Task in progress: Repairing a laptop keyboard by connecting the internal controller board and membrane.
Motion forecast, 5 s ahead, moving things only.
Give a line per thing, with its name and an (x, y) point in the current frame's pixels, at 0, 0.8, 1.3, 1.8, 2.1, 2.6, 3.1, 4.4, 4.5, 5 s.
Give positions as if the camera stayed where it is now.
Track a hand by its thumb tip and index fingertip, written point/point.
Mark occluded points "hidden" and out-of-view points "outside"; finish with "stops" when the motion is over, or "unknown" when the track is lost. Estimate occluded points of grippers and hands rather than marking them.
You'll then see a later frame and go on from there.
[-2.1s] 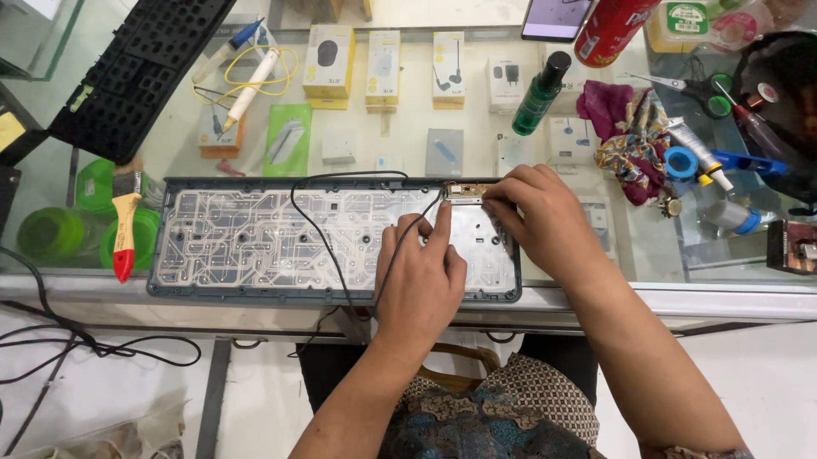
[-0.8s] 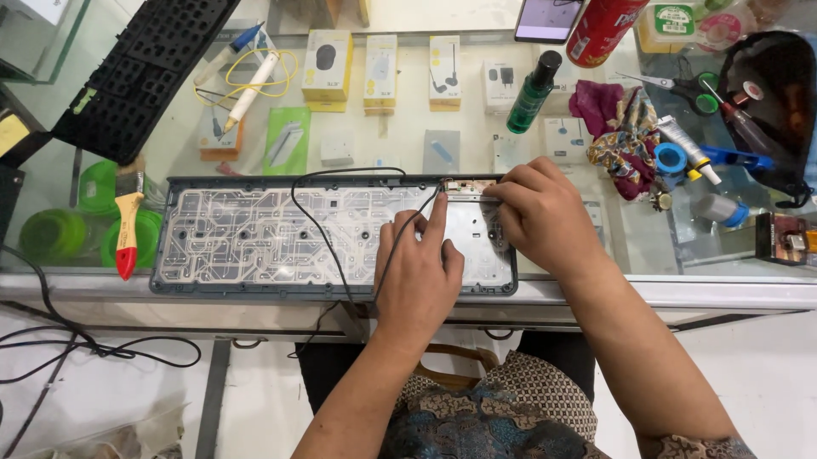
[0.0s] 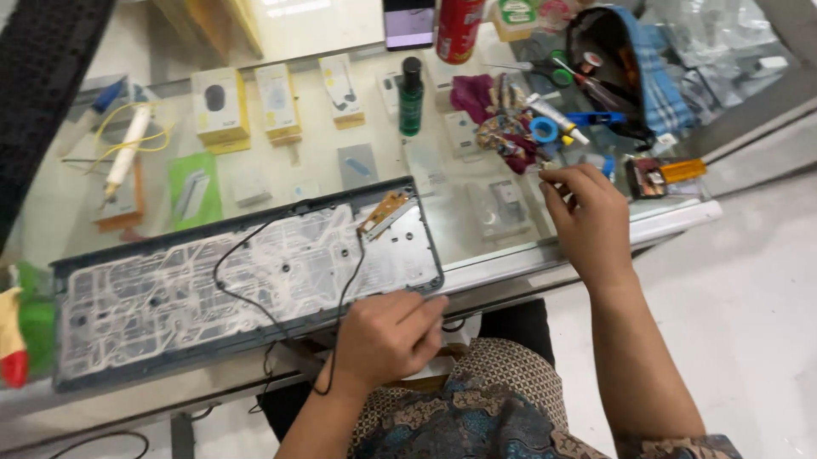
small brown controller circuit board: (383, 212) (369, 216) (367, 198) (370, 202) (367, 200) (368, 200) (372, 199) (377, 192) (380, 194) (374, 194)
thin silver metal retaining strip: (391, 219) (379, 224) (373, 207) (380, 247) stops
black keyboard cable: (249, 301) (229, 294) (221, 257) (220, 261) (217, 261) (221, 260) (224, 269) (246, 266) (239, 263) (224, 286)
left hand: (432, 314)/(444, 306) (357, 259)/(356, 242) (326, 210)/(333, 199) (344, 207)/(343, 191) (335, 196)/(336, 190) (350, 208)/(344, 191) (350, 216)/(357, 212) (348, 220)/(354, 227) (350, 212)/(359, 221) (225, 345)/(249, 311)
right hand: (538, 188)/(533, 179) (396, 213)/(388, 206) (398, 201)/(393, 198) (397, 226)/(390, 222) (411, 211)/(385, 210) (411, 205)/(388, 212) (410, 201)/(397, 210) (414, 209)/(394, 209) (411, 207)/(402, 211) (411, 208)/(397, 204)

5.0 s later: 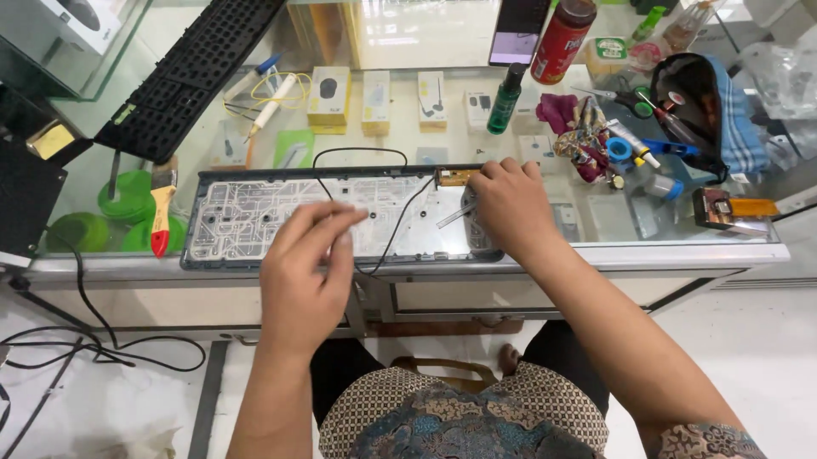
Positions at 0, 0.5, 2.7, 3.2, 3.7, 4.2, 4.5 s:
left hand: (346, 232)/(369, 212) (352, 316)/(369, 298) (340, 405)/(354, 396) unknown
right hand: (488, 192)/(476, 186) (487, 195)/(459, 185) (654, 236)/(649, 226) (705, 178)/(709, 166) (605, 236)/(598, 221) (540, 226)/(540, 228) (571, 221)/(585, 256)

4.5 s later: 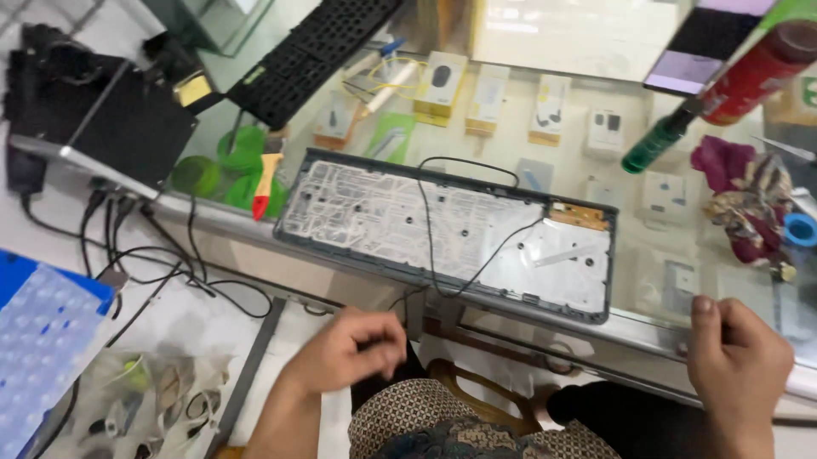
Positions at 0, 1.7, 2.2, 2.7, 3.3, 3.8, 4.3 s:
right hand: (706, 300)/(712, 347) outside outside (787, 282)/(795, 278) (809, 295)/(816, 293) (651, 228)/(649, 224) (613, 225)/(610, 221)

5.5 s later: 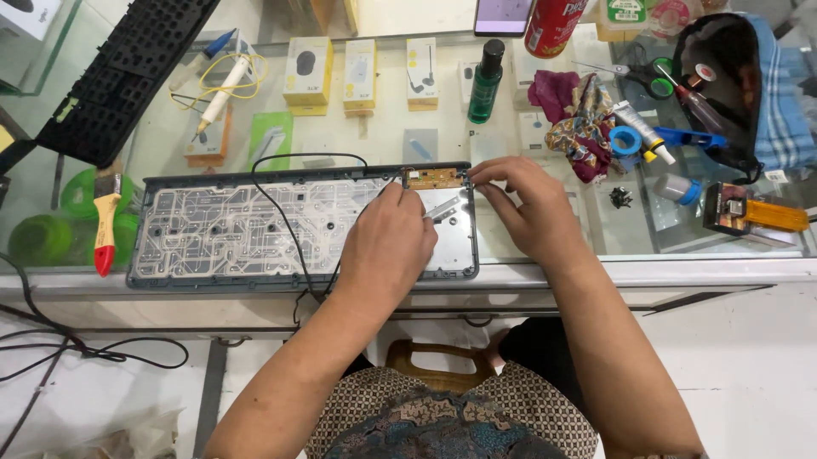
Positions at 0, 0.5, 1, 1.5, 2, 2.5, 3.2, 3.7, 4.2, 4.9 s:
thin silver metal retaining strip: (442, 208) (454, 200) (446, 199) (451, 205) (458, 192) (450, 181) stops
left hand: (423, 223)/(413, 218) (431, 215)/(425, 213) (427, 202)/(435, 194) (431, 208)/(440, 204) (444, 192)/(454, 183) (425, 185)/(426, 190) (427, 186)/(426, 186) (428, 186)/(431, 187) (426, 186)/(432, 179) (424, 185)/(431, 177)
right hand: (480, 183)/(473, 182) (481, 192)/(474, 184) (480, 197)/(478, 186) (474, 211)/(476, 197) (476, 192)/(480, 181) (474, 183)/(465, 172) stops

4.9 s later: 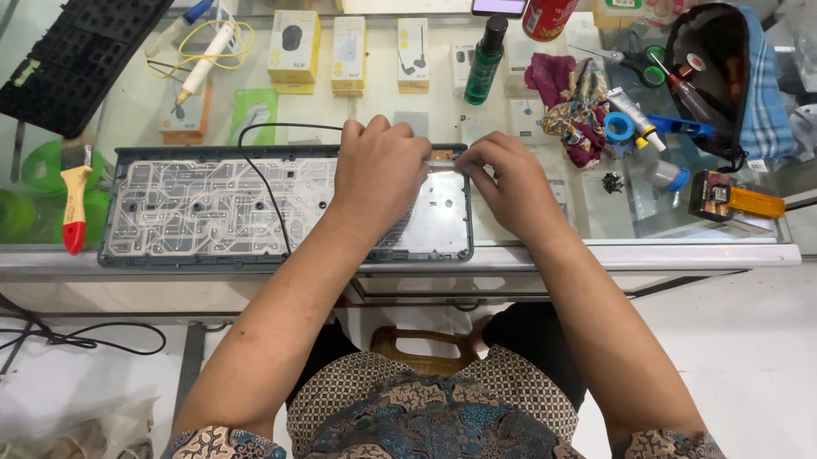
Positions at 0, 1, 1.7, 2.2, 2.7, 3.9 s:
left hand: (417, 165)/(425, 157) (421, 162)/(419, 159) (417, 163)/(420, 164) (416, 161)/(419, 160) (417, 158)/(419, 161) (702, 86)/(706, 89)
right hand: (469, 166)/(460, 163) (462, 168)/(462, 165) (473, 164)/(464, 160) (471, 165)/(463, 160) (468, 167)/(461, 163) (482, 150)/(477, 140)

